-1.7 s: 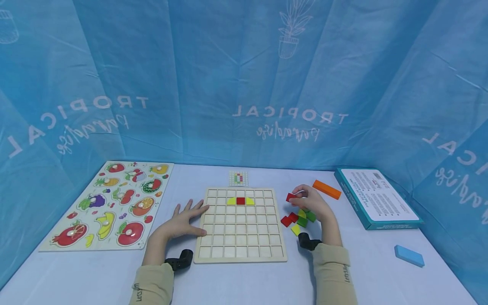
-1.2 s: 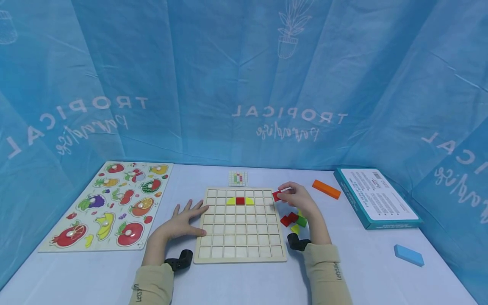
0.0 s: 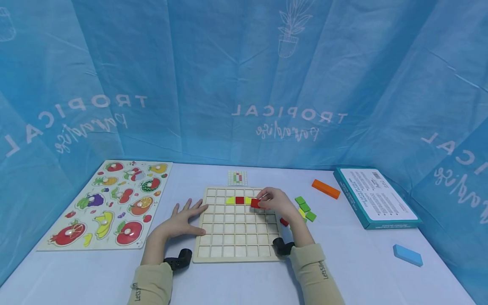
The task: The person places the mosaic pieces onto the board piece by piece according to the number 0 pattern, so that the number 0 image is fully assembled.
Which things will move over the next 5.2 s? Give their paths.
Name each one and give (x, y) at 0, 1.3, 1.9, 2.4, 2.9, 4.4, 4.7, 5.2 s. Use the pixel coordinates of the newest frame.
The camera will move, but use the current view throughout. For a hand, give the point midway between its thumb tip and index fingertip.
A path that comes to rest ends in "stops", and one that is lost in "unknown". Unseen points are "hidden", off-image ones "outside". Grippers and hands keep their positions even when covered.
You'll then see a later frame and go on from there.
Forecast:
right hand: (252, 200) (247, 206) (248, 206) (255, 203) (267, 202) (285, 213) stops

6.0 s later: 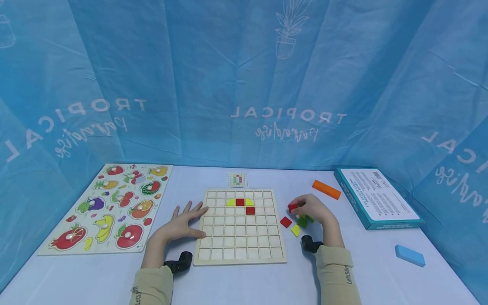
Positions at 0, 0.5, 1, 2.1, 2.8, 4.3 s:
red square mosaic tile: (294, 206) (282, 198) (270, 200) (253, 215) (251, 219) (251, 220)
right hand: (285, 208) (277, 194) (265, 196) (250, 213) (249, 217) (261, 209)

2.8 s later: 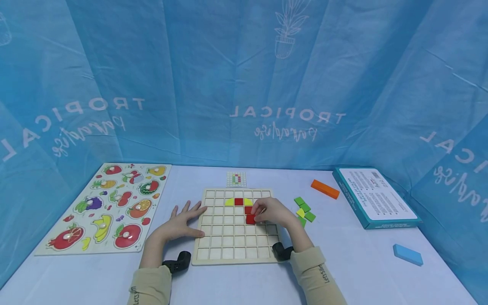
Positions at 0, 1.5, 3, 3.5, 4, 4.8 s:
red square mosaic tile: (284, 222) (284, 222) (287, 213) (288, 212) (284, 208) (267, 205)
right hand: (248, 216) (260, 209) (279, 213) (279, 211) (276, 205) (259, 203)

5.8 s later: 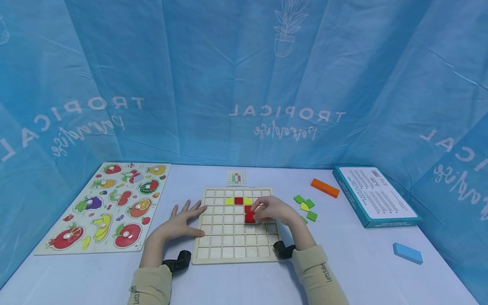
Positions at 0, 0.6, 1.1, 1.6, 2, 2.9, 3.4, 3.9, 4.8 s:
red square mosaic tile: (252, 216) (250, 225) stops
right hand: (247, 214) (248, 223) (248, 224) (248, 222) (255, 215) (285, 202) (293, 200) (296, 204) (297, 208)

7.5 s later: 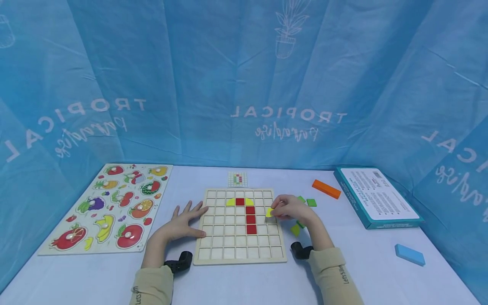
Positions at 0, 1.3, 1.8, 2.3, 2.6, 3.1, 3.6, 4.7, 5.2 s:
yellow quarter-circle mosaic tile: (269, 213) (252, 235) (251, 238) stops
right hand: (265, 210) (250, 233) (249, 233) (248, 236) (249, 237) (250, 235) (246, 241) (265, 213) (286, 211)

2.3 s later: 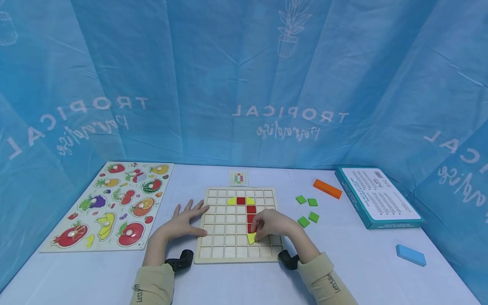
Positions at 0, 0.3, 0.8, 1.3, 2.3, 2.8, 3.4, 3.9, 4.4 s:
right hand: (249, 235) (250, 236) (251, 234) (246, 240) (266, 212) (287, 210) (295, 218) stops

